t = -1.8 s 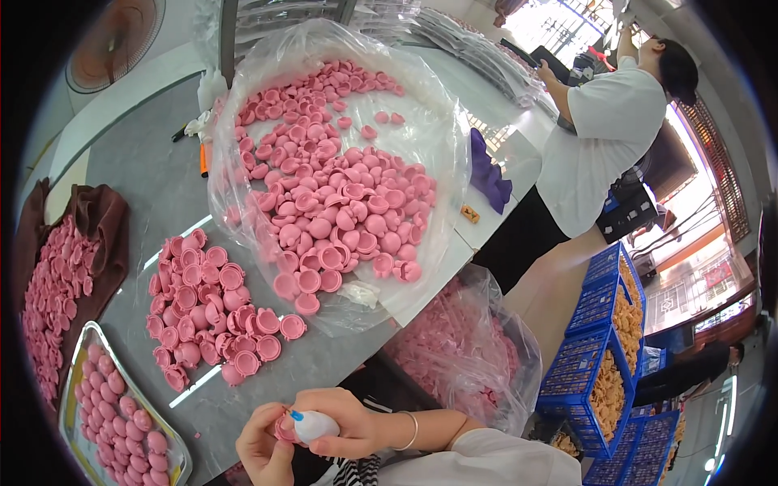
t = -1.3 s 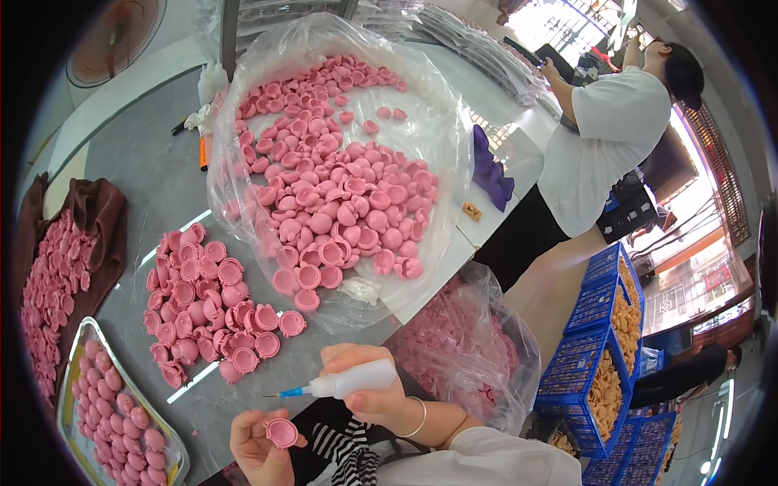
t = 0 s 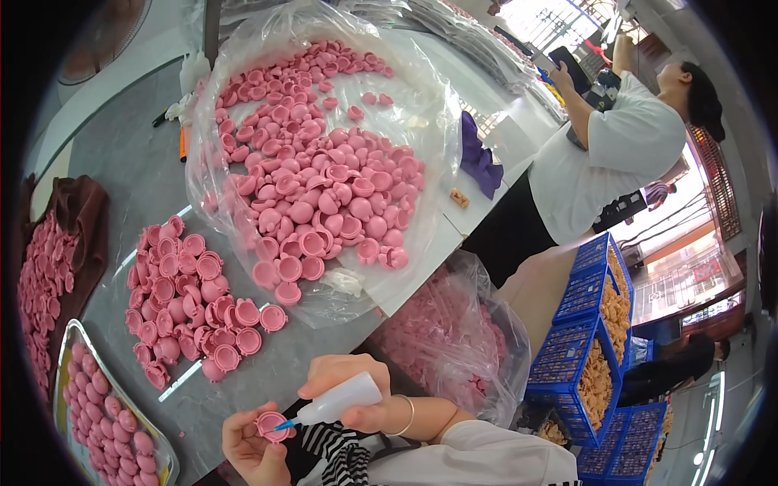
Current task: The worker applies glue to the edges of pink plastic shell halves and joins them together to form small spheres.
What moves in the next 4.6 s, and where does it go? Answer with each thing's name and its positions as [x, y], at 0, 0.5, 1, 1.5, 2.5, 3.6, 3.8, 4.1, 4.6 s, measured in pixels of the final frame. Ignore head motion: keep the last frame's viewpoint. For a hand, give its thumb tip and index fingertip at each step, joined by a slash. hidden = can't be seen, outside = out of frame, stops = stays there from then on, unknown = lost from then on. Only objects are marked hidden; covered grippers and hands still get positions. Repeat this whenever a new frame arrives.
glue bottle with blue nozzle: [342, 400] [335, 411] [317, 428] [316, 426] [347, 400] [429, 218] stops
pink domed shell half with tabs: hidden hidden hidden hidden hidden [371, 265] [329, 309] [269, 375] [266, 424]
left hand: [277, 439]/[245, 407] [287, 445]/[251, 409] [291, 443]/[258, 407] [294, 443]/[261, 407] [290, 435]/[262, 411] [304, 452]/[271, 419] [293, 451]/[260, 418] [287, 452]/[256, 420] [293, 440]/[262, 412]
right hand: [346, 424]/[305, 389] [359, 439]/[314, 394] [354, 457]/[307, 402] [350, 455]/[307, 399] [385, 423]/[348, 363] [372, 269]/[364, 253] [332, 371]/[311, 369] [292, 365]/[274, 346] [295, 422]/[269, 409]

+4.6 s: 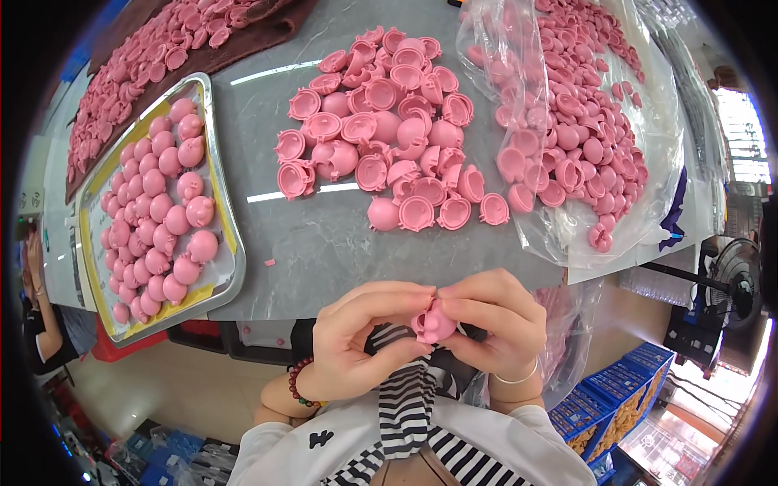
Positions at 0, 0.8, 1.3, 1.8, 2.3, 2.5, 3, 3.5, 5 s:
glue bottle with blue nozzle: [653, 238] [653, 238] [653, 238] [656, 229] [604, 282] [567, 295] [483, 310] [483, 327] [523, 365]
pink rimmed shell half: [425, 324] [426, 324] [386, 335] [395, 339] [166, 246] [127, 222] stops
pink domed shell half with tabs: [439, 321] [434, 323] [390, 337] [397, 340] [165, 244] [127, 219] stops
pink rimmed shell half: [294, 179] [294, 179] [294, 179] [294, 179] [294, 179] [294, 179] [319, 206] [421, 318] [421, 323]
pink rimmed shell half: [306, 176] [306, 176] [306, 176] [306, 176] [306, 176] [306, 176] [332, 220] [309, 208] [309, 208]
left hand: [424, 346]/[423, 299] [427, 343]/[433, 300] [358, 355]/[412, 310] [375, 371]/[410, 315] [176, 233]/[157, 209] [305, 235]/[303, 197] [321, 223]/[321, 202] [421, 343]/[425, 337] [409, 353]/[414, 300]
right hand: [440, 328]/[448, 304] [436, 332]/[450, 329] [630, 275]/[642, 272] [655, 229]/[656, 227] [620, 294]/[613, 254] [586, 311]/[578, 260] [497, 331]/[488, 283] [513, 348]/[476, 298] [525, 431]/[503, 328]

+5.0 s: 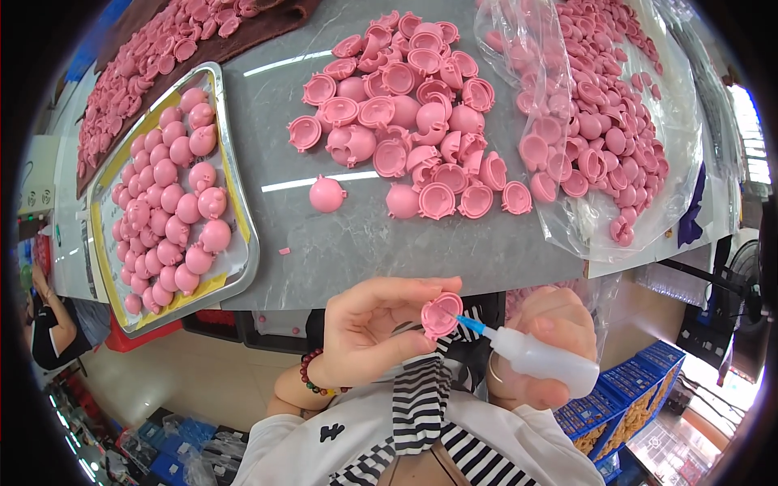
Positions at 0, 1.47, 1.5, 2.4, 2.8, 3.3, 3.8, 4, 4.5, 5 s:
glue bottle with blue nozzle: [547, 362] [675, 230] [675, 230] [675, 230] [675, 230] [675, 230] [675, 230] [675, 230] [682, 245] [623, 280]
pink rimmed shell half: [441, 315] [437, 313] [437, 313] [435, 308] [453, 317] [450, 321] [426, 341] [397, 322] [399, 347] [156, 212]
pink domed shell half with tabs: [620, 230] [620, 230] [620, 230] [490, 270] [466, 317] [460, 320] [430, 344] [401, 325] [401, 348] [156, 210]
left hand: [428, 345]/[434, 290] [428, 349]/[424, 289] [429, 349]/[426, 289] [430, 342]/[429, 282] [448, 337]/[454, 293] [458, 350]/[460, 290] [406, 348]/[458, 312] [327, 325]/[430, 309] [386, 372]/[413, 321] [309, 218]/[291, 182]
right hand: [543, 430]/[526, 321] [650, 241]/[673, 236] [642, 237]/[662, 228] [495, 294]/[499, 257] [460, 331]/[473, 295] [451, 332]/[476, 323] [566, 300]/[576, 300] [675, 252]/[690, 263] [682, 243]/[681, 238] [632, 290]/[629, 250]

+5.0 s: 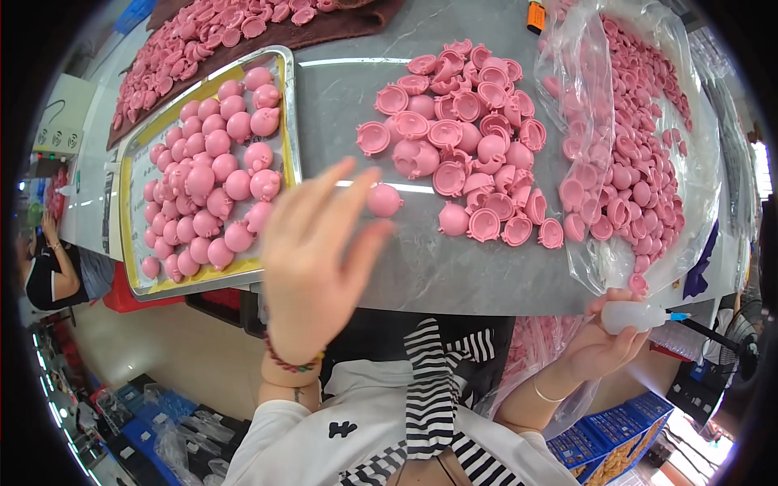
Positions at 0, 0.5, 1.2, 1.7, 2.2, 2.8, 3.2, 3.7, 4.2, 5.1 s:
glue bottle with blue nozzle: [632, 317] [598, 344] [566, 386] [576, 379] [571, 372] [686, 291] [681, 282] stops
pink rimmed shell half: [383, 200] [443, 295] [482, 330] [482, 331] [472, 326] [472, 338] [459, 326] [475, 337] [464, 328] [442, 285]
pink domed shell half with tabs: [638, 284] [638, 284] [638, 284] [638, 284] [638, 284] [638, 284] [638, 284] [617, 292] [525, 281] [475, 345]
left hand: [363, 219]/[355, 181] [421, 313]/[447, 261] [460, 355]/[483, 302] [460, 358]/[483, 304] [461, 348]/[475, 306] [437, 359]/[476, 305] [452, 369]/[453, 305] [464, 369]/[473, 311] [455, 359]/[463, 302] [431, 313]/[426, 239]
right hand: [637, 329]/[639, 293] [598, 367]/[606, 313] [541, 453]/[547, 354] [551, 448]/[557, 344] [554, 438]/[562, 339] [680, 287]/[691, 289] [680, 294]/[699, 308] [615, 293]/[625, 275] [538, 293]/[551, 267] [408, 275]/[394, 265]

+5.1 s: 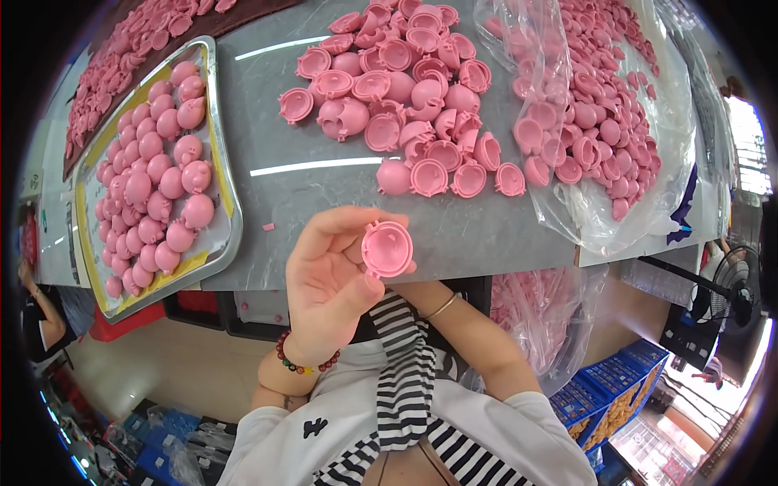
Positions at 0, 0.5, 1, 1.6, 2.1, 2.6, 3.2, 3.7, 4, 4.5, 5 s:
pink rimmed shell half: [387, 249] [379, 253] [399, 264] [436, 294] [434, 302] [435, 315] [442, 326] [449, 319] [446, 330] [427, 306] hidden
pink domed shell half with tabs: [443, 312] [413, 354] [465, 255] [451, 289] [442, 302] [441, 315] [446, 327] [452, 321] [449, 331] [431, 305] hidden
left hand: [375, 281]/[366, 202] [363, 290]/[368, 214] [392, 305]/[385, 231] [433, 314]/[434, 270] [443, 336]/[446, 270] [443, 348]/[448, 290] [411, 323]/[465, 302] [439, 353]/[448, 291] [443, 361]/[446, 306] [428, 327]/[426, 279] [215, 226]/[212, 196]
right hand: [367, 247]/[351, 238] [415, 342]/[408, 331] [476, 275]/[472, 233] [442, 309]/[456, 263] [439, 315]/[459, 308] [437, 325]/[458, 320] [435, 349]/[448, 286] [437, 346]/[463, 283] [438, 358]/[453, 304] [453, 338]/[458, 275] [558, 306]/[524, 266]

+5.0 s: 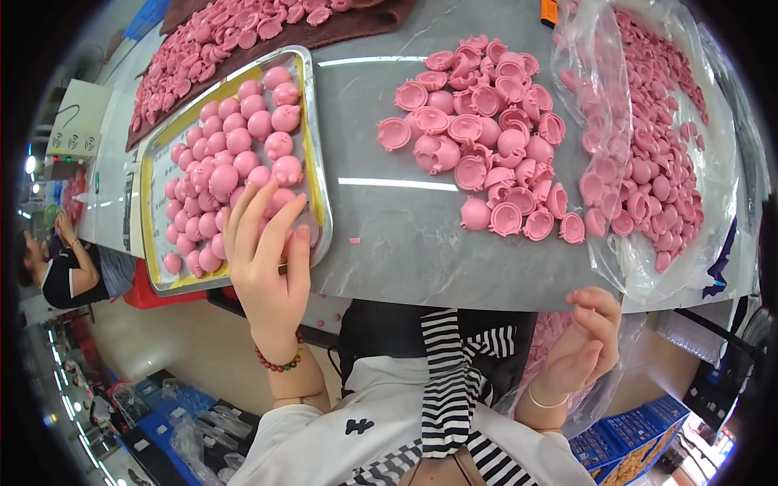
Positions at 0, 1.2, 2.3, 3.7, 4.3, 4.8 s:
glue bottle with blue nozzle: [701, 282] [582, 348] [594, 382] [709, 286] [706, 274] [706, 274]
pink rimmed shell half: [394, 134] [511, 331] [511, 332] [502, 348] [498, 339] [496, 332]
pink domed shell half with tabs: hidden hidden hidden hidden [660, 234] [548, 276]
left hand: [300, 231]/[303, 202] [512, 359]/[516, 321] [491, 358]/[507, 308] [470, 368]/[510, 313] unknown
right hand: [601, 348]/[577, 309] [558, 380]/[546, 330] [582, 439]/[580, 349] [703, 280]/[712, 278] [653, 238]/[668, 218] [552, 293]/[556, 267]

